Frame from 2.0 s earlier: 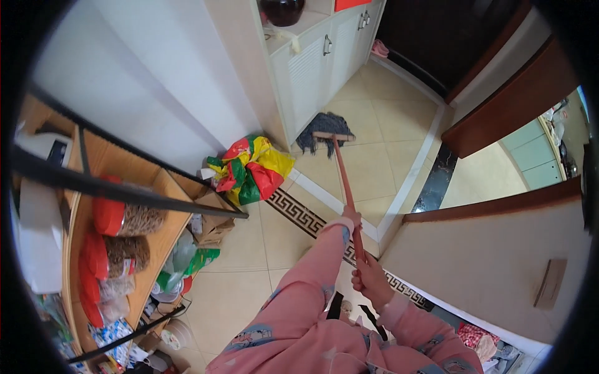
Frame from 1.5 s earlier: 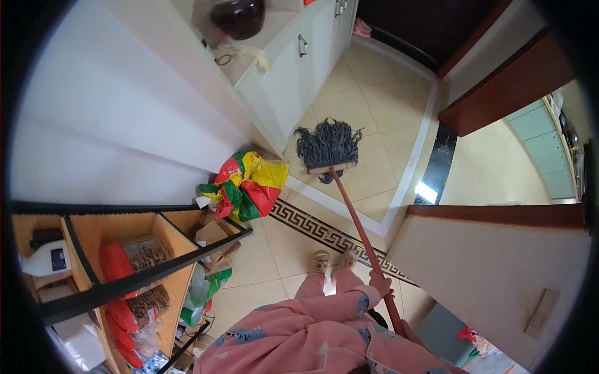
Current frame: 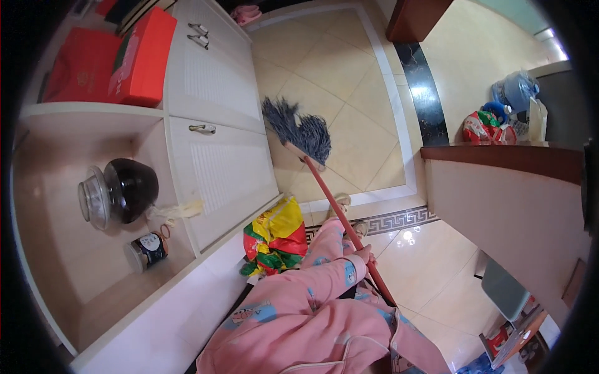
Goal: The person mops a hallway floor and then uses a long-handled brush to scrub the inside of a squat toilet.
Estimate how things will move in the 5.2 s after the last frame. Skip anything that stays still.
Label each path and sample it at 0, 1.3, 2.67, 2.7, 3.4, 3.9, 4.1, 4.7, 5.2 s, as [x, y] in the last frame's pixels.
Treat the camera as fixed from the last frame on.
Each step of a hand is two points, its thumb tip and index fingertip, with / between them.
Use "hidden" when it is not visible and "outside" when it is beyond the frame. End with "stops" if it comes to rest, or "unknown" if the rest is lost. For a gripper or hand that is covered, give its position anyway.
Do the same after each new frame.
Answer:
string mop with red handle: [337, 209] [332, 207] [319, 100] [321, 103] [368, 170] [309, 49] [297, 25] [336, 29] outside
left hand: [369, 243]/[369, 253] [351, 225]/[349, 234] [341, 138]/[338, 140] [344, 145]/[340, 149] [395, 214]/[392, 218] [339, 82]/[332, 85] [319, 48]/[311, 51] [376, 75]/[363, 75] [333, 16]/[328, 18]
right hand: [399, 313]/[405, 297] [393, 335]/[397, 319] [358, 179]/[360, 172] [366, 195]/[367, 187] [424, 295]/[426, 281] [347, 97]/[349, 97] [320, 47]/[322, 52] [389, 68]/[386, 75] outside/[337, 4]

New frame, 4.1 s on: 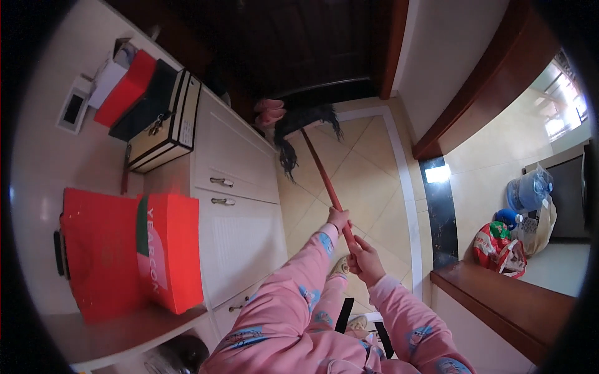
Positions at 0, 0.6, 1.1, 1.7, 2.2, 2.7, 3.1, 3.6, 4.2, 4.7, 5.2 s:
string mop with red handle: [328, 186] [370, 201] [350, 123] [380, 112] [401, 172] [399, 301] [405, 300] [401, 169] [367, 177] [401, 285] [444, 276]
left hand: [348, 210]/[340, 209] [400, 254]/[388, 250] [364, 159]/[359, 158] [387, 145]/[384, 144] [398, 215]/[392, 221] [369, 352]/[355, 356] [381, 347]/[380, 345] [390, 200]/[390, 202] [356, 208]/[351, 210] [381, 326]/[377, 328] [413, 312]/[412, 310]
right hand: [352, 244]/[353, 237] [411, 287]/[407, 280] [378, 166]/[374, 165] [405, 160]/[401, 163] [410, 282]/[405, 274] outside outside [435, 271]/[429, 265] [380, 256]/[381, 248] outside [392, 369]/[396, 360]

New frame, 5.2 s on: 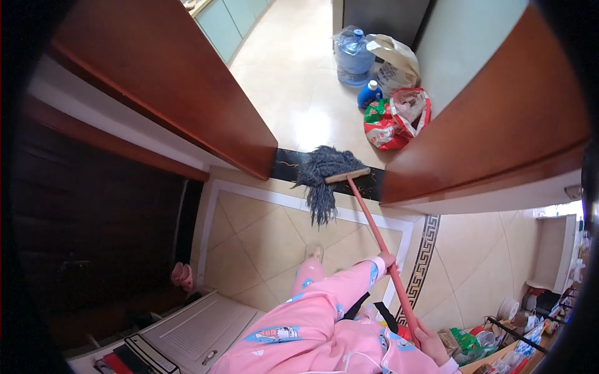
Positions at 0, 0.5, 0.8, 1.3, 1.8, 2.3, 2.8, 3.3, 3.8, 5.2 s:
string mop with red handle: [373, 226] [345, 148] [318, 123] [268, 92] [314, 76] [316, 59] [265, 42] [257, 51] [257, 11] outside
left hand: [396, 261]/[394, 259] [375, 183]/[374, 185] [350, 155]/[348, 157] [289, 114]/[289, 115] [375, 84]/[378, 88] [353, 77]/[354, 76] [283, 56]/[285, 58] [276, 66]/[276, 66] [242, 63]/[240, 63] [211, 16]/[203, 18]
right hand: [417, 329]/[416, 317] [398, 223]/[394, 217] [369, 177]/[370, 172] [305, 96]/[306, 98] [407, 35]/[412, 48] [353, 28]/[362, 38] [289, 34]/[291, 39] [290, 19]/[290, 26] outside outside

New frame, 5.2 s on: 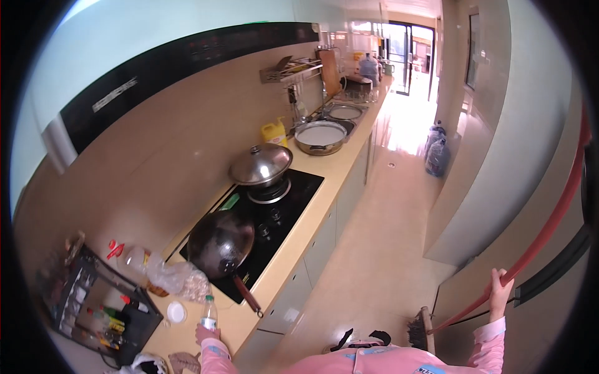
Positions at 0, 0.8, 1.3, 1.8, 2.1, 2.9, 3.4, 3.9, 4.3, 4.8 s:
string mop with red handle: [510, 275] [485, 170] [466, 133] [458, 112] [451, 104] [441, 89] [436, 79] [436, 78] [432, 73] [435, 73]
small plastic bottle with green cap: [209, 319] [332, 226] [379, 150] [390, 125] [382, 124] [396, 93] [399, 86] [403, 84] [402, 84] [411, 77]
left hand: [219, 333]/[202, 328] [343, 240]/[321, 231] [384, 165]/[373, 158] [393, 137]/[384, 130] [387, 134]/[378, 129] [399, 100]/[394, 98] [401, 92]/[397, 92] [405, 90]/[400, 87] [403, 87]/[401, 88] [412, 80]/[411, 81]
right hand: [495, 269]/[497, 284] [472, 168]/[475, 177] [473, 123]/[474, 127] [451, 111]/[453, 114] [445, 105]/[447, 107] [437, 88]/[437, 89] [433, 79]/[433, 80] [432, 79]/[432, 80] [429, 74]/[430, 75] [432, 74]/[432, 74]

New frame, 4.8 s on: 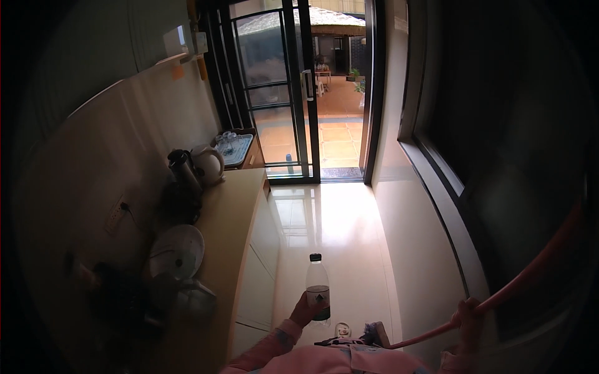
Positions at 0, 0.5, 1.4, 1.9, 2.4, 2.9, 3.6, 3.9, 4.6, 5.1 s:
string mop with red handle: [484, 307] [436, 180] [383, 97] [362, 71] [351, 72] [350, 78] [339, 80] [331, 74] [319, 69] [323, 69]
small plastic bottle with green cap: [317, 291] [288, 237] [320, 142] [326, 121] [318, 109] [312, 108] [300, 116] [297, 111] [299, 91] [295, 94]
left hand: [326, 303]/[319, 290] [299, 245]/[288, 241] [327, 145]/[319, 145] [331, 124]/[325, 123] [324, 109]/[318, 111] [317, 107]/[312, 110] [303, 116]/[299, 119] [301, 110]/[296, 113] [300, 90]/[298, 92] [296, 93]/[295, 95]
right hand: [464, 300]/[465, 308] [417, 184]/[421, 190] [373, 99]/[376, 101] [355, 73]/[358, 75] [345, 74]/[348, 75] [345, 80]/[347, 81] [335, 82]/[337, 83] [328, 76]/[329, 76] [320, 67]/[322, 68] [320, 70]/[321, 70]

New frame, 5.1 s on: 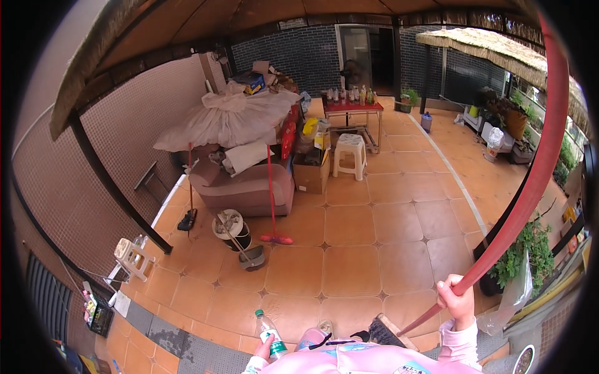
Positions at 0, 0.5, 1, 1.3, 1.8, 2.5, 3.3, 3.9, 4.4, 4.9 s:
string mop with red handle: [463, 285] [433, 208] [404, 166] [377, 156] [361, 151] [256, 222] [157, 317] [113, 334] [87, 359] hidden
small plastic bottle with green cap: [271, 336] [290, 248] [309, 192] [310, 167] hidden hidden hidden hidden hidden hidden
left hand: [273, 335]/[275, 335] [289, 246]/[293, 250] [306, 188]/[310, 193] [308, 162]/[311, 166] [356, 139]/[357, 141] [295, 156]/[289, 156] unknown
right hand: [440, 285]/[446, 295] [419, 207]/[424, 214] [394, 168]/[397, 170] [381, 151]/[383, 155] [363, 150]/[358, 152] [240, 219]/[238, 218] [133, 316]/[140, 307] [118, 346]/[121, 342] [91, 368]/[94, 365] unknown

